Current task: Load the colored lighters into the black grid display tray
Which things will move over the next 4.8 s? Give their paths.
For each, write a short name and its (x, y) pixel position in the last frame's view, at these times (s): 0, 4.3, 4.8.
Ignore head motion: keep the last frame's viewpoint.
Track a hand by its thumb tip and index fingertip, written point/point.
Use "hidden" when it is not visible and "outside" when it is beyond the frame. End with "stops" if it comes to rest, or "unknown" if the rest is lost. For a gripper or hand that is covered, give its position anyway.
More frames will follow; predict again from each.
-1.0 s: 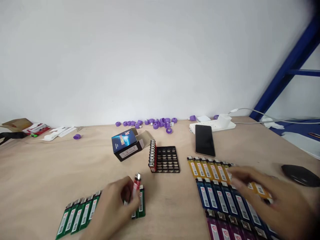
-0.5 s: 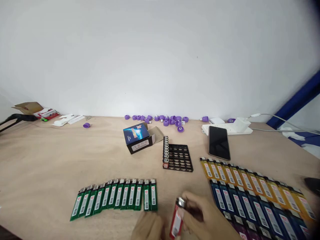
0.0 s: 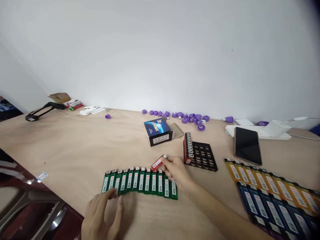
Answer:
red lighter: (159, 162) (155, 156) (155, 156)
green lighter: hidden (207, 156) (198, 158)
right hand: (160, 158)/(160, 165) (200, 152)/(206, 160) (196, 159)/(195, 158)

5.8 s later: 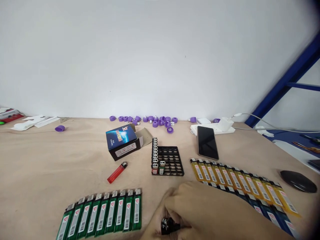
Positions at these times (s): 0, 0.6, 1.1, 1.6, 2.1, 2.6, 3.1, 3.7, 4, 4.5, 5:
green lighter: hidden (172, 145) (163, 158) (164, 161) (163, 162) hidden hidden hidden hidden hidden (163, 164)
green lighter: hidden hidden hidden hidden hidden (145, 189) (151, 183) (164, 158) stops
left hand: (187, 234)/(185, 204) (159, 175)/(161, 157) (155, 183)/(159, 164) (156, 182)/(159, 163) (158, 181)/(161, 161) (139, 149)/(157, 175) (137, 168)/(153, 147) (165, 181)/(164, 161) (163, 180)/(164, 160) (161, 178)/(164, 157) (134, 213)/(144, 170)
right hand: (174, 229)/(177, 238) (180, 140)/(185, 141) (166, 156)/(166, 156) (167, 161)/(165, 161) (169, 161)/(165, 162) (151, 185)/(142, 180) (154, 174)/(160, 168) (165, 150)/(164, 150) (164, 152)/(162, 153) (163, 155)/(162, 156) (171, 141)/(168, 147)

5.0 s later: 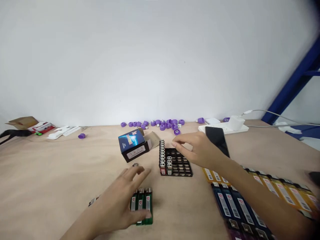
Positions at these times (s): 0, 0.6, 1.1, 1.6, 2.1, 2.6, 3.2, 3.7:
green lighter: (149, 205) (149, 205) (149, 205) (184, 148) (171, 154) (170, 154) hidden hidden
green lighter: (141, 205) (141, 205) (141, 205) (170, 175) (164, 178) (160, 178) (174, 150) (171, 157)
left hand: (145, 208)/(152, 170) (144, 229)/(153, 182) (166, 231)/(171, 196) (175, 180)/(175, 160) (167, 178)/(170, 160) (161, 178)/(167, 161) (172, 174)/(168, 143) (168, 177)/(173, 155)
right hand: (174, 142)/(173, 148) (206, 172)/(203, 181) (200, 191)/(198, 194) (183, 147)/(188, 148) (173, 153)/(174, 156) (172, 150)/(178, 158) (171, 142)/(170, 140) (170, 148)/(169, 147)

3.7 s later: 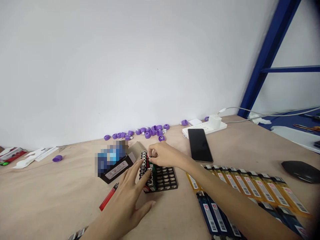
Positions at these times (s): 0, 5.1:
left hand: (149, 196)/(152, 170) (174, 231)/outside
right hand: (151, 160)/(150, 159) (172, 212)/(176, 222)

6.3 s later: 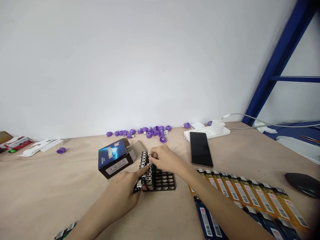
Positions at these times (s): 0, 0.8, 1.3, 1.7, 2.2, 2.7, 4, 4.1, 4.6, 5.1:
green lighter: hidden hidden (134, 172) (153, 147) (150, 161) stops
green lighter: (138, 185) (138, 184) (124, 180) (138, 177) (137, 177) (135, 175) (152, 161) stops
left hand: (135, 186)/(149, 165) (135, 186)/(149, 165) (146, 170)/(143, 180) (146, 172)/(152, 162) (146, 173)/(152, 160) (145, 171)/(151, 163) (150, 185)/(155, 164) (149, 185)/(155, 165) stops
right hand: (151, 158)/(154, 163) (152, 156)/(159, 163) (137, 164)/(136, 163) (155, 142)/(156, 143) (150, 158)/(151, 159) (155, 144)/(153, 152) (146, 152)/(150, 152) (146, 153)/(149, 153) (148, 153)/(152, 153) (151, 150)/(155, 151)

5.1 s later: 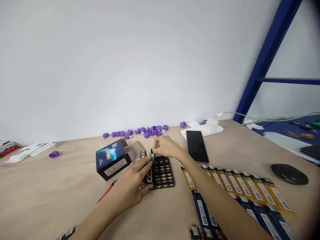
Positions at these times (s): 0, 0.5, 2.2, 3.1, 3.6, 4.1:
left hand: (147, 183)/(154, 162) (148, 182)/(154, 162) outside/(81, 221) outside/(78, 222) outside/(71, 220) outside/(105, 235)

